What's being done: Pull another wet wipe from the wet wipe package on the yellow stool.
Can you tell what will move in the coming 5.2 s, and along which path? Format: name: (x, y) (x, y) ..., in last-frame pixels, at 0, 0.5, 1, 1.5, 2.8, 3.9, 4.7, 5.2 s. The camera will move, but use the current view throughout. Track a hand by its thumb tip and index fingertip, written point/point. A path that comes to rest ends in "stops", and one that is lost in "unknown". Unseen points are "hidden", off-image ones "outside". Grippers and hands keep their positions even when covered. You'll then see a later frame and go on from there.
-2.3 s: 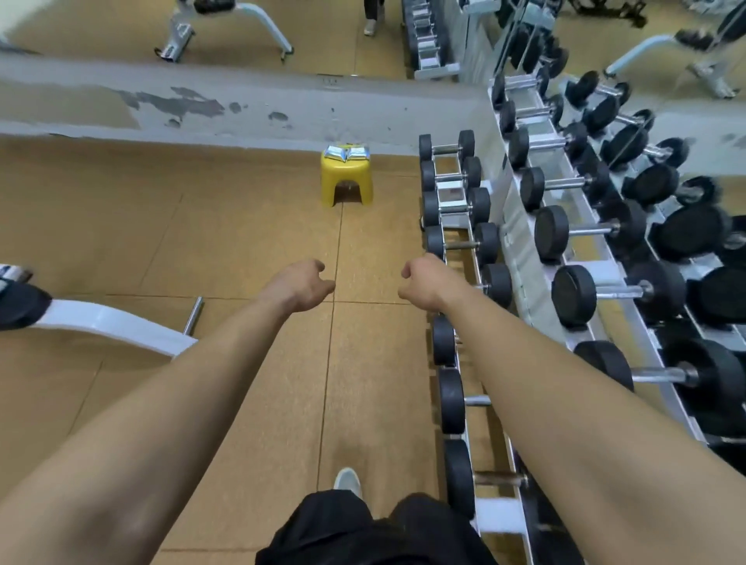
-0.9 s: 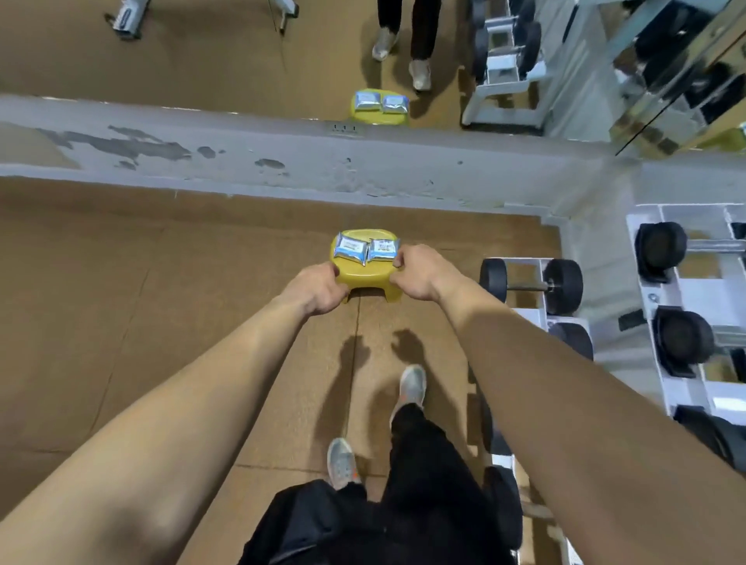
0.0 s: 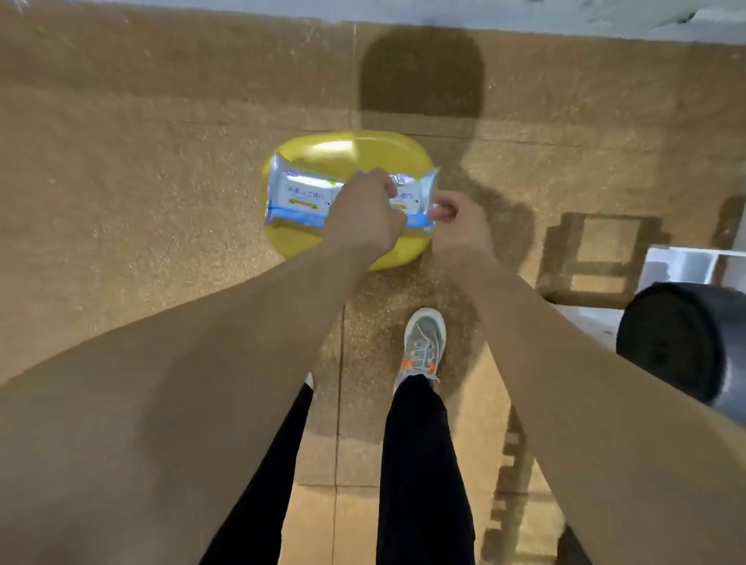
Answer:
white wet wipe: hidden hidden hidden hidden hidden hidden (401, 206) (432, 210)
silver and blue wet wipe package: (403, 199) (401, 200) (402, 199) (405, 198) (384, 203) (378, 208) (391, 207) (397, 209)
left hand: (389, 212)/(391, 194) (401, 224)/(389, 197) (424, 209)/(394, 199) (415, 199)/(404, 203) (363, 198)/(358, 205) (378, 227)/(370, 194) (389, 225)/(385, 187) (394, 225)/(387, 185)
right hand: (444, 228)/(433, 205) (406, 207)/(415, 202) (416, 206)/(414, 210) (419, 208)/(410, 210) (392, 201)/(396, 207) (388, 203)/(394, 202) (410, 207)/(409, 214) (453, 204)/(456, 201)

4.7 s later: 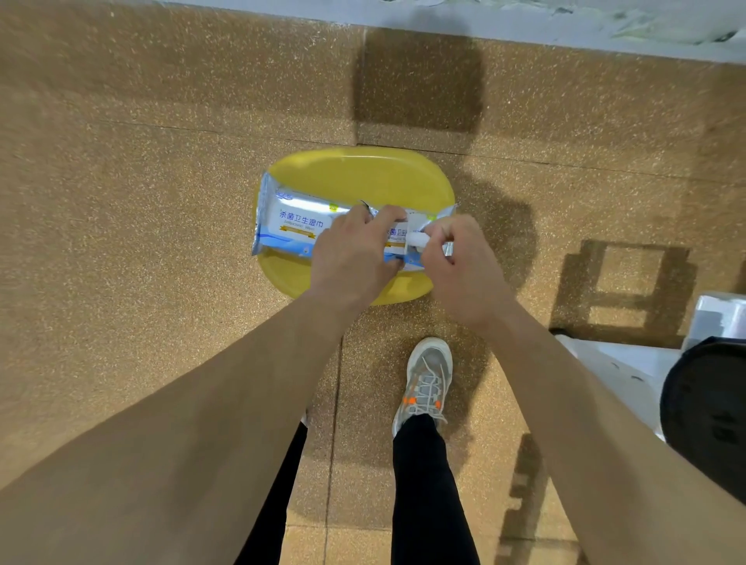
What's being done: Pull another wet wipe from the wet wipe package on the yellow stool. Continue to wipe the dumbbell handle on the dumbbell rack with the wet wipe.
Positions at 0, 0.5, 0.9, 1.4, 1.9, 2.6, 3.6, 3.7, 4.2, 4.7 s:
white wet wipe: (418, 240) (457, 248) (494, 268) (458, 323) (450, 330) (439, 340) hidden hidden hidden hidden
left hand: (401, 257)/(398, 214) (407, 258)/(400, 212) (403, 260)/(400, 213) (405, 283)/(412, 245) (396, 290)/(416, 246) (418, 285)/(430, 257) unknown
right hand: (429, 241)/(429, 251) (483, 241)/(488, 240) (524, 267)/(519, 253) (461, 289)/(479, 301) (432, 291)/(429, 232) (442, 279)/(451, 256) unknown

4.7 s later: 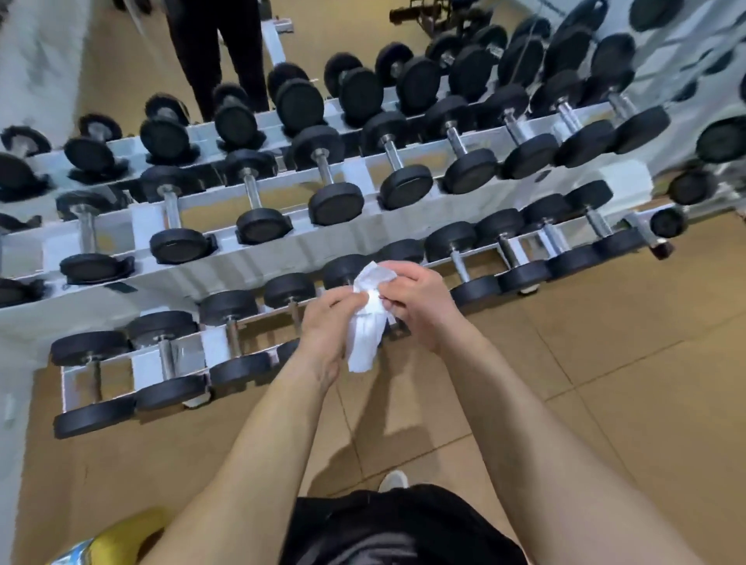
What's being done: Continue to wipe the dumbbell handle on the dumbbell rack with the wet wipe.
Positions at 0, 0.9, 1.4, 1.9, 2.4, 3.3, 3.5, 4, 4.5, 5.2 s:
white wet wipe: (368, 316) (591, 169) (610, 145) (602, 135) (527, 96) (493, 116) (487, 123) (464, 127) (462, 130) (456, 136)
left hand: (369, 298)/(371, 300) (597, 154)/(581, 163) (591, 137)/(597, 128) (585, 121)/(581, 124) (520, 87)/(505, 91) (479, 108)/(472, 114) (463, 116)/(456, 113) (445, 117)/(440, 112) (453, 124)/(440, 118) (436, 139)/(429, 136)
right hand: (381, 292)/(373, 275) (594, 160)/(598, 162) (618, 138)/(610, 136) (593, 102)/(588, 115) (534, 83)/(524, 91) (495, 96)/(485, 111) (493, 109)/(489, 115) (482, 136)/(469, 125) (480, 118)/(464, 122) (482, 131)/(477, 130)

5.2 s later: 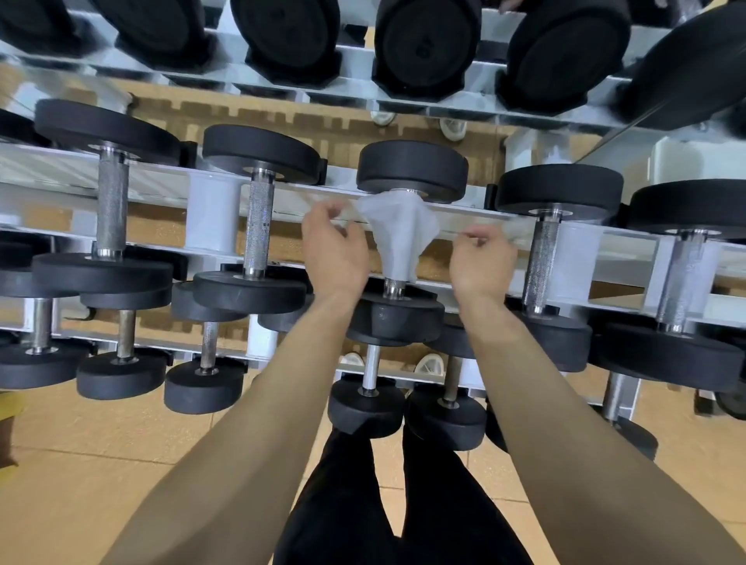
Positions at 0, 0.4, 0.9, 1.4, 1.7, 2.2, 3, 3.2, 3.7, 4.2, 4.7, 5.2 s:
white wet wipe: (399, 230) (385, 209) (390, 235) (392, 228) (397, 242) (410, 259) (420, 235) (414, 238) (410, 238) (410, 232) (407, 246) (409, 248)
left hand: (347, 223)/(344, 205) (363, 235)/(370, 234) (357, 234)/(366, 236) (358, 232)/(368, 237) (359, 232)/(368, 235) (397, 246)/(390, 235) (440, 221)/(416, 233) (441, 200)/(430, 217) (433, 238)/(411, 240) (432, 204)/(430, 226) (424, 231)/(410, 244) (431, 233)/(428, 248)
right hand: (462, 239)/(458, 228) (378, 212)/(392, 220) (378, 230)/(372, 236) (382, 198)/(383, 204) (371, 258)/(375, 260) (419, 243)/(410, 232) (428, 265)/(436, 254) (430, 263)/(436, 253) (434, 263)/(432, 257) (434, 264)/(428, 256) (433, 263)/(424, 260) (436, 265)/(426, 266)

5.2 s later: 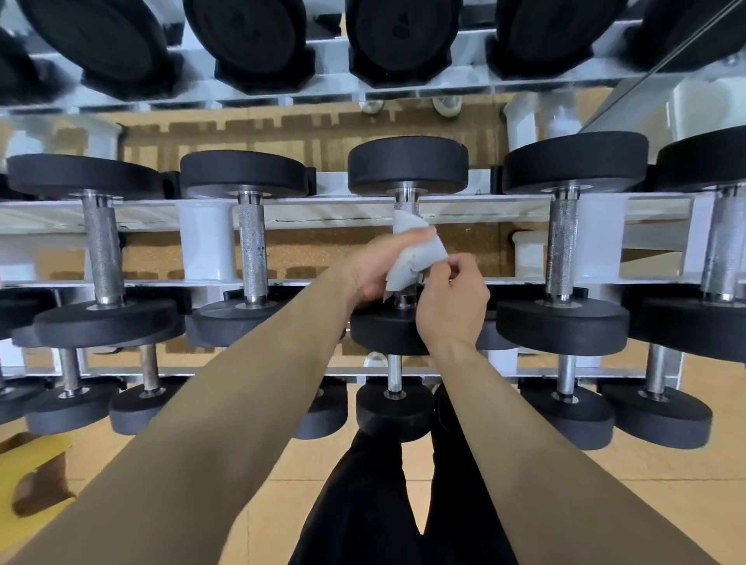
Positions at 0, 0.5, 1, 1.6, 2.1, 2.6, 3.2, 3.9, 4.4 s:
white wet wipe: (414, 253) (411, 231) (406, 252) (416, 252) (373, 261) (405, 277) (406, 263) (422, 250) (421, 235)
left hand: (435, 232)/(435, 248) (416, 190)/(416, 215) (397, 259)/(398, 285) (402, 240)/(405, 271) (364, 262)/(377, 250) (336, 223)/(372, 243) (356, 263)/(351, 238) (446, 230)/(418, 241) (448, 227)/(422, 234)
right hand: (445, 267)/(435, 271) (442, 264)/(434, 263) (444, 266)/(433, 268) (445, 266)/(431, 269) (440, 248)/(429, 234) (451, 251)/(440, 254) (452, 216)/(459, 215) (456, 260)/(445, 259) (459, 262)/(445, 263)

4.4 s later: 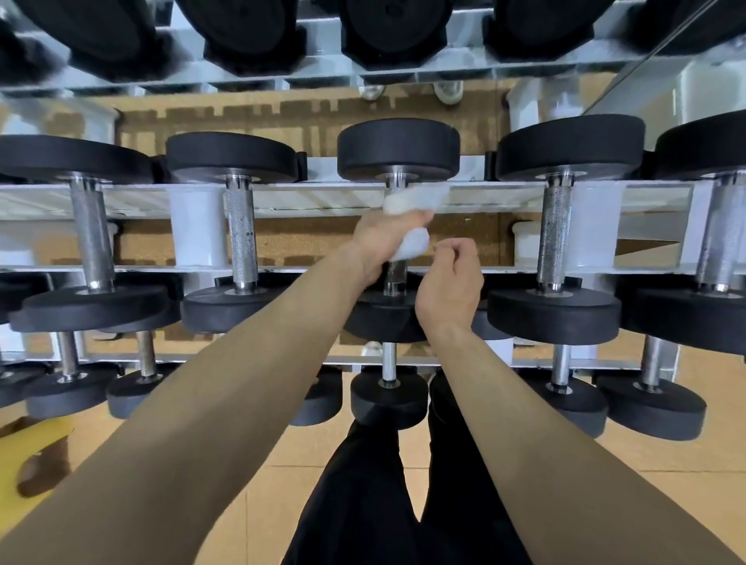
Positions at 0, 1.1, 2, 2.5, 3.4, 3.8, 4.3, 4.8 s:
white wet wipe: (411, 221) (393, 232) (392, 269) (390, 245) (385, 243) (396, 250) stops
left hand: (438, 213)/(414, 221) (398, 232)/(396, 251) (375, 261)/(376, 212) (339, 216)/(342, 240) (333, 245)/(337, 240) (333, 244)/(341, 240) (334, 239)/(345, 239) (336, 230)/(350, 237)
right hand: (448, 249)/(435, 250) (445, 250)/(427, 254) (395, 266)/(401, 237) (417, 254)/(421, 200) (353, 248)/(358, 246) (360, 209)/(375, 216) (363, 287)/(374, 265) (361, 243)/(374, 241)

